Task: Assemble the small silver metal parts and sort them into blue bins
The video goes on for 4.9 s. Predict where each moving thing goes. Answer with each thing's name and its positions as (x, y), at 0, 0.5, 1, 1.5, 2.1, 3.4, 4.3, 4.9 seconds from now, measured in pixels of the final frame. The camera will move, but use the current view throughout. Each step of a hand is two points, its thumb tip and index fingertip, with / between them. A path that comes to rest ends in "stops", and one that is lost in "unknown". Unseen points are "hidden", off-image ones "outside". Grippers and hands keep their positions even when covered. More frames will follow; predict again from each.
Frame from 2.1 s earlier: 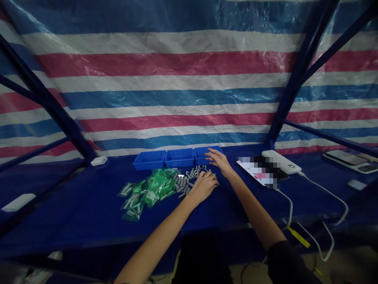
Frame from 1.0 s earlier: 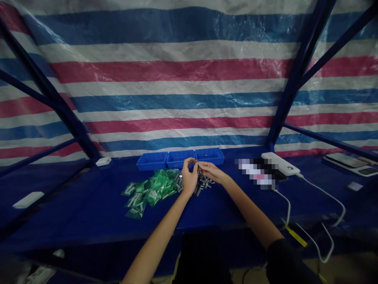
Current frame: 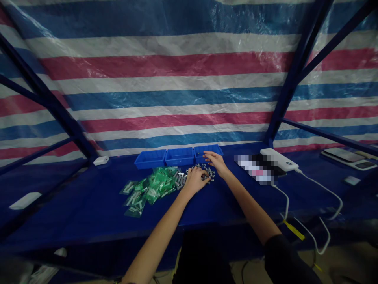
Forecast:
small silver metal part: hidden hidden hidden hidden hidden (196, 160) (207, 155) hidden
left hand: (210, 179)/(208, 178) (210, 178)/(208, 176) (201, 170)/(200, 168) (197, 162)/(195, 160) (210, 174)/(207, 164) (196, 160)/(197, 160) (211, 173)/(209, 168) (210, 177)/(209, 177)
right hand: (205, 155)/(203, 153) (206, 155)/(203, 154) (201, 160)/(199, 160) (199, 161)/(197, 160) (204, 157)/(203, 159) (198, 163)/(195, 158) (207, 153)/(207, 153) (205, 155)/(203, 154)

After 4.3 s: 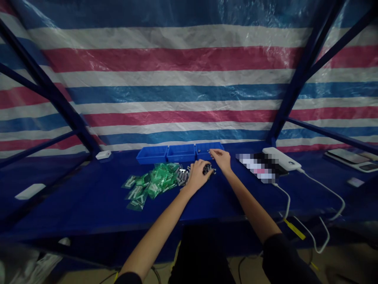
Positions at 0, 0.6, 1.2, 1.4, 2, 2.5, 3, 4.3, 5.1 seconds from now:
left hand: (212, 170)/(210, 165) (211, 174)/(210, 173) (198, 157)/(199, 156) (197, 157)/(199, 156) (200, 158)/(199, 155) (214, 177)/(214, 176) (208, 173)/(208, 171) (199, 158)/(199, 157) (214, 176)/(217, 175)
right hand: (209, 150)/(208, 149) (207, 152)/(205, 151) (201, 157)/(199, 158) (201, 156)/(198, 158) (201, 156)/(200, 157) (207, 152)/(207, 146) (207, 153)/(204, 151) (201, 158)/(198, 155) (207, 151)/(207, 146)

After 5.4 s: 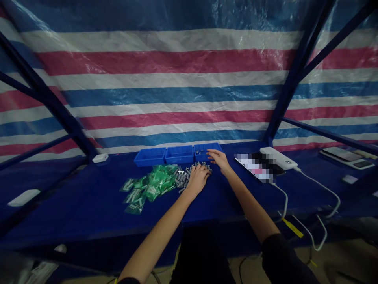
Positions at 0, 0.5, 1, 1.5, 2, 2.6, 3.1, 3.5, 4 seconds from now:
small silver metal part: hidden hidden hidden hidden hidden (204, 164) (202, 164) (201, 159) (198, 159)
left hand: (209, 175)/(212, 175) (197, 161)/(198, 158) (197, 161)/(198, 157) (210, 177)/(213, 173) (206, 174)/(208, 174) (205, 173)/(206, 173) (198, 164)/(200, 162) (202, 163)/(201, 161) (198, 160)/(200, 161)
right hand: (208, 152)/(206, 151) (199, 159)/(196, 159) (199, 159)/(196, 158) (206, 153)/(206, 148) (207, 163)/(207, 163) (203, 168)/(204, 165) (202, 166)/(203, 164) (201, 160)/(199, 158) (199, 162)/(195, 158)

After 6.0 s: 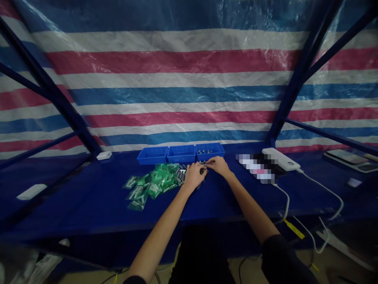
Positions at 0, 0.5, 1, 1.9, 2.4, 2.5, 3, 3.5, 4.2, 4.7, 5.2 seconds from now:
small silver metal part: (206, 163) (202, 159) (199, 158) (199, 158) (205, 158) (207, 156) hidden hidden hidden hidden hidden
small silver metal part: hidden hidden hidden hidden hidden hidden hidden hidden (201, 159) (201, 158) (209, 153)
left hand: (206, 170)/(206, 171) (203, 162)/(202, 161) (199, 159)/(201, 159) (199, 159)/(200, 159) (207, 168)/(203, 162) (208, 172)/(205, 167) (207, 176)/(207, 173) (207, 175)/(206, 174) (200, 160)/(200, 160) (200, 159)/(201, 160) (208, 173)/(205, 170)
right hand: (206, 165)/(206, 165) (202, 159)/(200, 157) (201, 159)/(198, 155) (201, 160)/(198, 156) (204, 156)/(204, 157) (206, 154)/(206, 156) (204, 157)/(203, 155) (204, 157)/(202, 156) (200, 158)/(197, 160) (201, 157)/(201, 159) (208, 153)/(209, 154)

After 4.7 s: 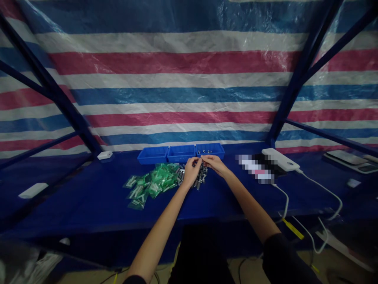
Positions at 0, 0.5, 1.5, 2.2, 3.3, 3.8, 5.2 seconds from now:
small silver metal part: (201, 158) (209, 153) hidden hidden hidden hidden hidden
small silver metal part: hidden hidden (204, 164) (202, 159) (202, 159) (208, 154) hidden
left hand: (200, 159)/(201, 160) (208, 172)/(205, 170) (204, 170)/(204, 170) (202, 162)/(201, 161) (202, 161)/(201, 162) (208, 173)/(206, 172) (201, 162)/(201, 162)
right hand: (201, 157)/(201, 159) (208, 153)/(208, 154) (205, 167)/(205, 165) (202, 160)/(201, 156) (202, 158)/(201, 160) (208, 154)/(209, 156) (202, 161)/(200, 156)

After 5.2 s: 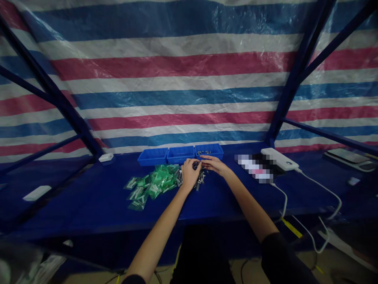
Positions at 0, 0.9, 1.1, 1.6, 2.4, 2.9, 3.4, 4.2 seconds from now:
small silver metal part: (201, 161) (203, 158) (208, 155) hidden hidden hidden hidden hidden
left hand: (200, 163)/(200, 162) (204, 164)/(201, 162) (207, 172)/(204, 170) (208, 175)/(205, 173) (198, 166)/(199, 165) (199, 170)/(199, 168) (199, 170)/(200, 169) (198, 162)/(197, 160)
right hand: (201, 161)/(199, 157) (204, 156)/(203, 159) (208, 154)/(209, 156) (206, 158)/(205, 157) (202, 167)/(203, 166) (202, 169)/(201, 167) (203, 169)/(201, 167) (201, 159)/(200, 159)

